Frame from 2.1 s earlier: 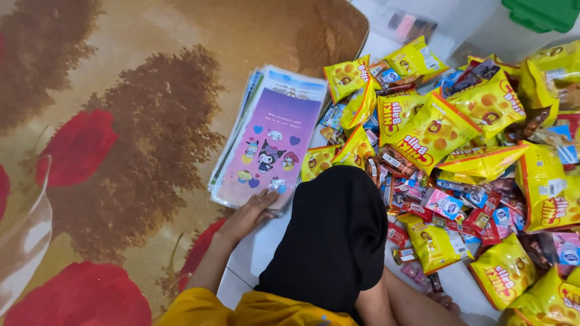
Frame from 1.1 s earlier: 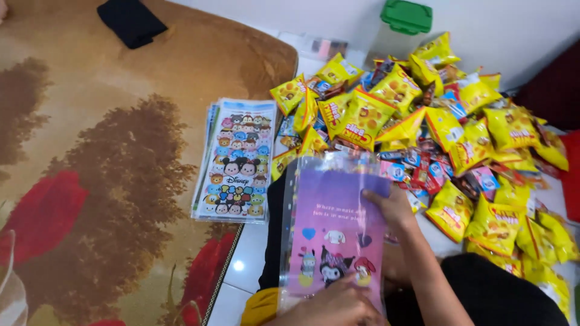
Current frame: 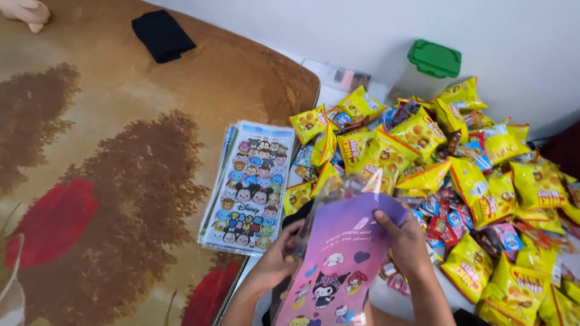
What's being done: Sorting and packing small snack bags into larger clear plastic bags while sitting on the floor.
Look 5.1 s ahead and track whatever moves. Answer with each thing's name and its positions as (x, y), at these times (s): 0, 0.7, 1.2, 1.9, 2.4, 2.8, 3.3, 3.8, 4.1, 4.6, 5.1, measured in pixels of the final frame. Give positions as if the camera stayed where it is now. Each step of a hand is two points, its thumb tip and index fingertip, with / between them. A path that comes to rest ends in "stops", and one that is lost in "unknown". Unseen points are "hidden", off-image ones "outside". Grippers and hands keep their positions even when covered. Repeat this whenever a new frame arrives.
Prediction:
purple-pink Sanrio gift bag: (337, 263) (366, 215) (547, 199) (468, 251) (436, 257) (429, 259) (434, 265) (422, 266) (437, 265) (456, 249) (432, 246)
clear Minion-print gift bag: (304, 237) (252, 191) (251, 185) stops
small pink and blue milk carton: hidden hidden hidden (509, 235) (509, 235) (509, 235) (509, 235) (509, 230) (571, 231) (452, 259) (417, 269)
left hand: (304, 265)/(302, 221) (241, 177)/(225, 159) (317, 158)/(308, 128) (421, 260)/(429, 259) (405, 263)/(409, 226) (413, 257)/(402, 260) (382, 262)/(398, 264) (374, 264)/(386, 259) (387, 264)/(413, 245) (417, 268)/(430, 244) (404, 273)/(419, 248)
right hand: (377, 213)/(378, 203) (421, 189)/(426, 186) outside (471, 304)/(468, 297) (422, 291)/(433, 286) (407, 295)/(416, 284) (466, 257)/(463, 242) (497, 234)/(517, 228) (567, 246)/(547, 226) (434, 273)/(448, 249) (404, 287)/(410, 257)

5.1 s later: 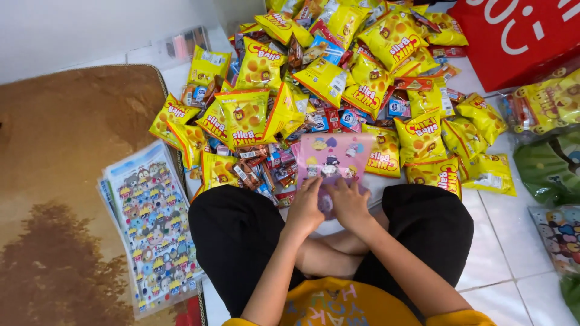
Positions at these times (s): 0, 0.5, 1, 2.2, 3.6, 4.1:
purple-pink Sanrio gift bag: (333, 168) (319, 173) (315, 180) (322, 175) (316, 177) (316, 177)
red snack packet: hidden hidden hidden (343, 147) (327, 190) (327, 192)
left hand: (318, 213)/(321, 180) (309, 222)/(317, 186) (315, 212)/(315, 176) stops
right hand: (335, 216)/(326, 188) (336, 229)/(336, 189) (357, 172)/(351, 165) (352, 151)/(349, 134) (341, 196)/(342, 190) (355, 191)/(354, 193)

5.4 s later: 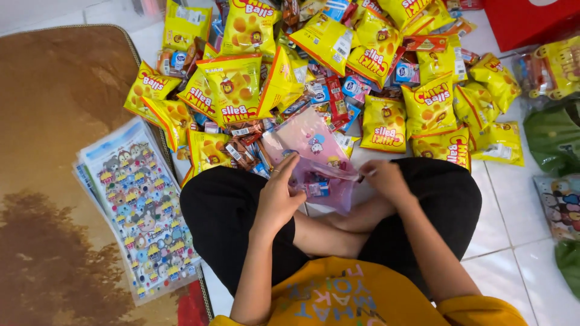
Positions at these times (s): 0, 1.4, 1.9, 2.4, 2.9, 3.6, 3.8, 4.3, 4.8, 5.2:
small dark candy packet: (364, 176) (332, 179) (315, 181) hidden hidden hidden hidden hidden hidden hidden
orange-red wafer packet: (426, 43) (426, 43) (426, 43) (426, 43) (426, 43) (446, 50) (426, 74) (321, 190) (335, 183) (335, 180)
left hand: (303, 197)/(300, 158) (304, 197)/(299, 159) (302, 197)/(299, 159) (305, 194)/(301, 157) (298, 198)/(301, 158) (293, 196)/(298, 162) (300, 198)/(302, 158) (305, 204)/(305, 164) (307, 205)/(310, 166) (265, 164)/(255, 145)
right hand: (366, 175)/(360, 169) (328, 187)/(323, 172) (328, 182)/(320, 171) (334, 167)/(326, 158) (400, 79)/(415, 61) (434, 57)/(443, 60) (422, 82)/(420, 89) (330, 198)/(327, 182) (351, 185)/(347, 178) (358, 183)/(346, 162)

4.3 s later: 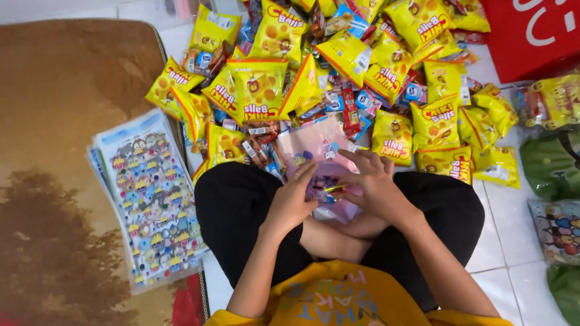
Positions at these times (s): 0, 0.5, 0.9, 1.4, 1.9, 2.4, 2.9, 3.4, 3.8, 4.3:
purple-pink Sanrio gift bag: (319, 165) (321, 166) (321, 167) (321, 171) (323, 167) (322, 166) (326, 169) (322, 169) (317, 153) (321, 159)
orange-red wafer packet: (333, 189) (345, 186) (345, 182) (343, 183) (347, 183) (351, 183) (348, 182) (348, 181) hidden hidden
brown snack packet: hidden hidden (268, 152) (259, 152) (340, 181) (338, 191) (334, 188) (333, 186) hidden hidden
yellow Chiki Balls bag: (304, 88) (304, 88) (304, 88) (304, 88) (304, 88) (304, 88) (305, 79) (318, 100) (345, 170) (349, 185)
left hand: (317, 201)/(319, 164) (319, 202)/(324, 166) (279, 162)/(272, 144) (255, 149)/(245, 143) (329, 176)/(326, 170) (324, 186)/(332, 180) (318, 96)/(284, 72) (319, 114)/(296, 96) (344, 180)/(326, 158) (339, 195)/(336, 173)
right hand: (340, 198)/(339, 183) (360, 189)/(356, 182) (366, 188)/(356, 167) (367, 191)/(356, 169) (366, 188)/(356, 164) (368, 191)/(361, 165) (365, 191)/(355, 166) (362, 188)/(355, 164) (366, 186)/(364, 166) (371, 185)/(359, 162)

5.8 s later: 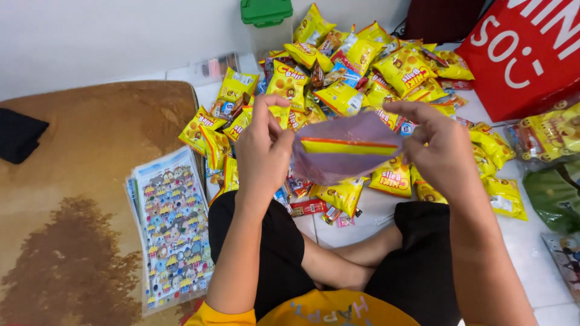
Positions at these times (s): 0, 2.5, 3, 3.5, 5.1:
purple-pink Sanrio gift bag: (346, 149) (552, 127) stops
yellow Chiki Balls bag: (491, 143) (490, 134) (507, 133) (415, 139) hidden
right hand: (413, 146)/(388, 106) (486, 154)/(498, 150) (509, 153)/(513, 146) (406, 177)/(414, 154) unknown

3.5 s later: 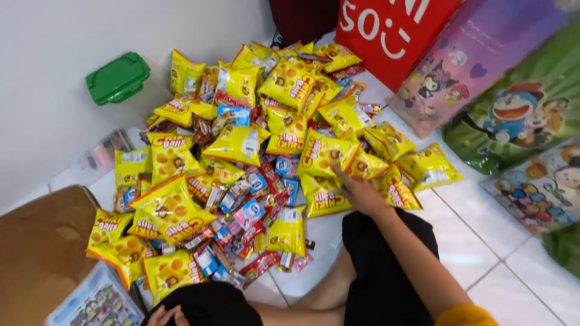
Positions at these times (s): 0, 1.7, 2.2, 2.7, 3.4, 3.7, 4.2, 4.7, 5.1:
clear Minion-print gift bag: (95, 303) (95, 303) outside outside (293, 216) (254, 286) (245, 304) (239, 323) (268, 317)
left hand: (177, 307)/(162, 307) outside outside outside outside (191, 316)/(193, 289) (212, 321)/(202, 312) outside/(203, 308) outside

